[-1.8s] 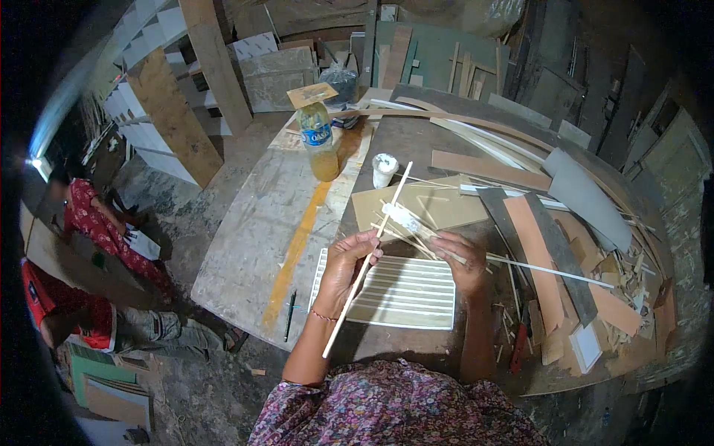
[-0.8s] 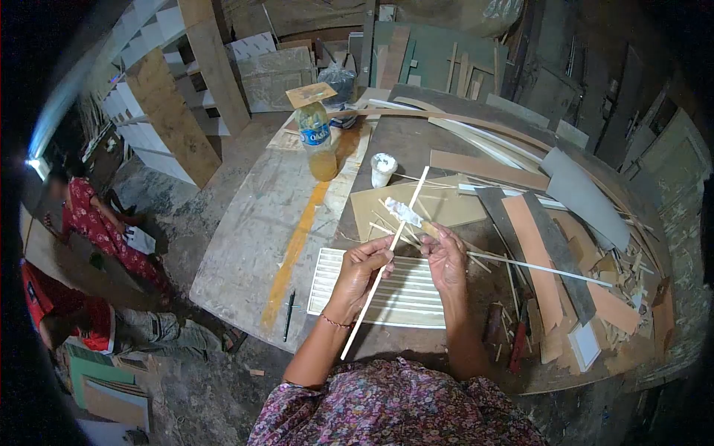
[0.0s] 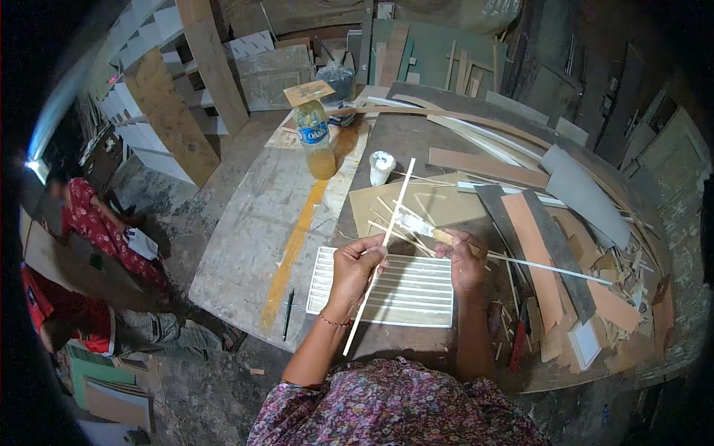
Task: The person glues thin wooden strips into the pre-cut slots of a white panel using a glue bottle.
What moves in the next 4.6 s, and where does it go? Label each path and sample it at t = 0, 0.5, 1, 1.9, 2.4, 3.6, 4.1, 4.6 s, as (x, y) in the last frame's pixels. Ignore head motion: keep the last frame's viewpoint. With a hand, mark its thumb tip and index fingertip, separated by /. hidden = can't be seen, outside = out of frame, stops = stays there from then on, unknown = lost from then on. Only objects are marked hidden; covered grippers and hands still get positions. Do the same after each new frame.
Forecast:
long thin pale wooden strip: (380, 254) (385, 255) (390, 255) (391, 250) (396, 243) (401, 241) (397, 243) (394, 238)
wooden-handled glue spreader with white tip: (435, 233) (432, 224) (425, 240) (426, 237) (429, 230) (433, 222) (433, 230) (446, 221)
right hand: (459, 239)/(447, 231) (459, 231)/(445, 225) (451, 243)/(438, 237) (451, 241)/(439, 234) (455, 236)/(442, 231) (457, 231)/(445, 222) (457, 237)/(445, 229) (471, 232)/(460, 223)

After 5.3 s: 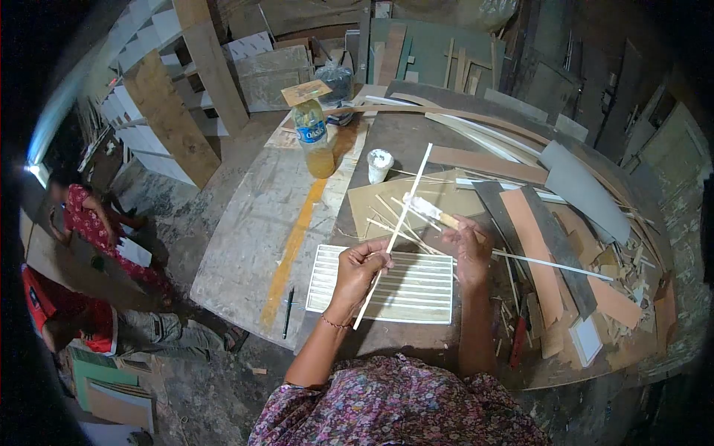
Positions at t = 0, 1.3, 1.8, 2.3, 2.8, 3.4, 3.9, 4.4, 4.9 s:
long thin pale wooden strip: (395, 234) (395, 225) (392, 218) (403, 230) (395, 223) (403, 223) (401, 223) (404, 222) (400, 208)
wooden-handled glue spreader with white tip: (441, 216) (424, 226) (439, 220) (423, 226) (432, 231) (442, 223) (428, 235) (438, 220) (421, 238)
left hand: (386, 255)/(390, 245) (384, 247)/(389, 241) (381, 241)/(386, 234) (389, 253)/(400, 238) (382, 246)/(390, 232) (388, 254)/(394, 239) stops
right hand: (462, 224)/(453, 217) (434, 246)/(433, 232) (456, 231)/(450, 223) (441, 231)/(430, 227) (453, 239)/(442, 234) (463, 230)/(455, 226) (450, 237)/(443, 235) (458, 226)/(450, 224) (444, 239)/(435, 240)

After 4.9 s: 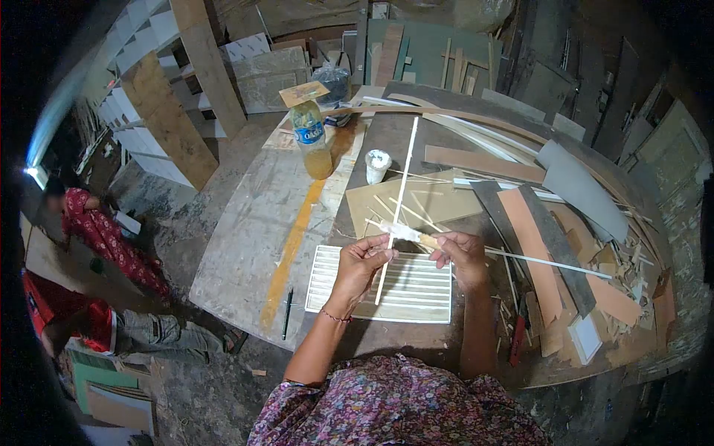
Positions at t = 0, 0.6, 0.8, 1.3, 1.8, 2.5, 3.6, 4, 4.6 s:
long thin pale wooden strip: (398, 209) (404, 217) (403, 219) (390, 206) (396, 210) (411, 214) (465, 256) (468, 257) (469, 246)
wooden-handled glue spreader with white tip: (419, 237) (424, 224) (424, 228) (432, 231) (423, 230) (435, 246) (479, 268) (483, 270) (477, 248)
left hand: (390, 252)/(390, 239) (392, 248)/(396, 243) (391, 249)/(394, 242) (378, 242)/(382, 233) (385, 247)/(386, 239) (397, 259)/(399, 248) (445, 292)/(448, 284) (451, 286)/(453, 281) (455, 272)/(457, 269)
right hand: (442, 238)/(433, 239) (437, 239)/(434, 230) (433, 241)/(433, 234) (447, 242)/(448, 236) (442, 239)/(438, 233) (454, 249)/(447, 246) (484, 281)/(483, 272) (496, 280)/(494, 272) (487, 265)/(487, 254)

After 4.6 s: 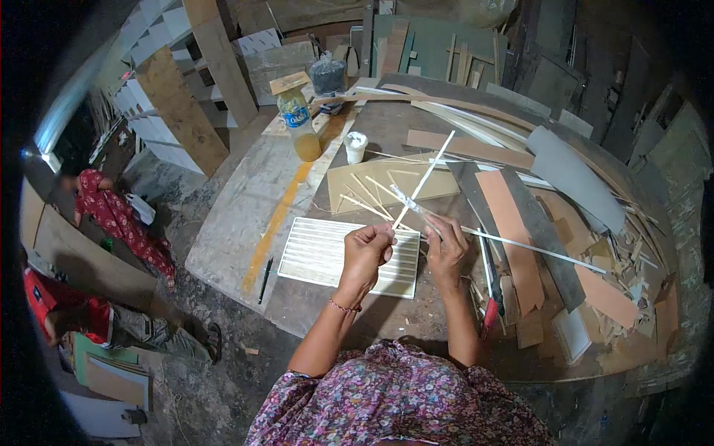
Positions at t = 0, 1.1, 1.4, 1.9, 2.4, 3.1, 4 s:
long thin pale wooden strip: (407, 206) (399, 211) (392, 178) (399, 203) (391, 176) (395, 193) (407, 194)
left hand: (392, 231)/(396, 229) (383, 234)/(389, 226) (373, 223)/(378, 213) (381, 236)/(385, 224) (371, 230)/(375, 217) (379, 238)/(382, 228) (380, 241)/(387, 241)
right hand: (434, 230)/(432, 218) (427, 231)/(427, 219) (438, 238)/(438, 227) (427, 230)/(421, 216) (450, 237)/(441, 220) (446, 227)/(434, 214) (439, 225)/(437, 213)

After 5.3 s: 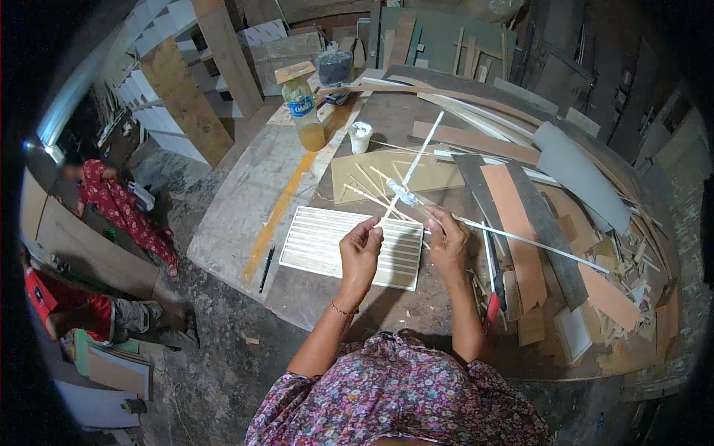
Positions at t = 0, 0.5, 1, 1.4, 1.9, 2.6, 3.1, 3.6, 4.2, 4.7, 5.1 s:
long thin pale wooden strip: (400, 191) (393, 190) (386, 182) (394, 185) (392, 186) (389, 193) (397, 190) (386, 195) (377, 167) (389, 177) (385, 180)
wooden-handled glue spreader with white tip: (418, 205) (412, 212) (425, 212) (427, 203) (414, 210) (405, 212) (416, 205) (400, 218) (424, 216) (414, 202) (409, 214)
left hand: (380, 229)/(383, 223) (372, 226)/(379, 218) (368, 227)/(372, 219) (373, 232)/(377, 222) (372, 230)/(377, 222) (374, 228)/(378, 221) (377, 226)/(379, 230) (376, 232)/(380, 222) (361, 227)/(365, 220) (371, 231)/(373, 224) (371, 229)/(373, 224)
right hand: (431, 221)/(430, 210) (432, 227)/(423, 214) (441, 227)/(436, 216) (443, 220)/(435, 204) (431, 228)/(422, 213) (427, 229)/(415, 215) (434, 223)/(427, 210) (422, 234)/(410, 222) (442, 231)/(433, 220) (434, 219)/(423, 207) (429, 229)/(417, 219)

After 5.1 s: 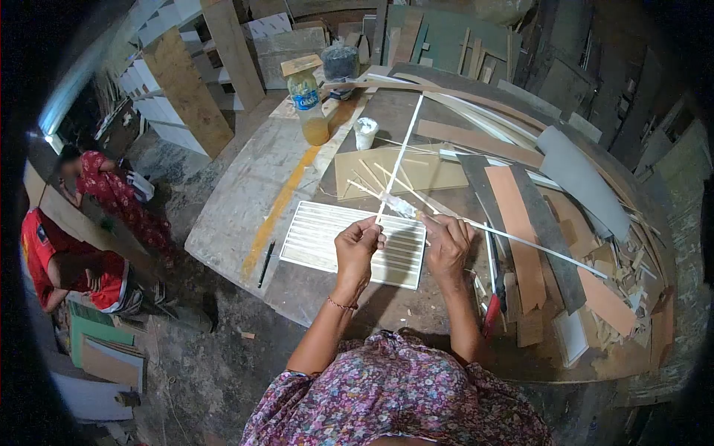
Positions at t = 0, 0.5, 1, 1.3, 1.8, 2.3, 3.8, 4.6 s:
long thin pale wooden strip: (393, 177) (386, 194) (388, 184) (401, 184) (397, 184) (398, 165) (393, 161) (400, 158)
right hand: (435, 228)/(425, 218) (431, 232)/(419, 221) (427, 228)/(423, 221) (412, 220)/(410, 220) (422, 228)/(420, 229) (432, 226)/(433, 221) (425, 224)/(425, 223) (426, 224)/(420, 220)

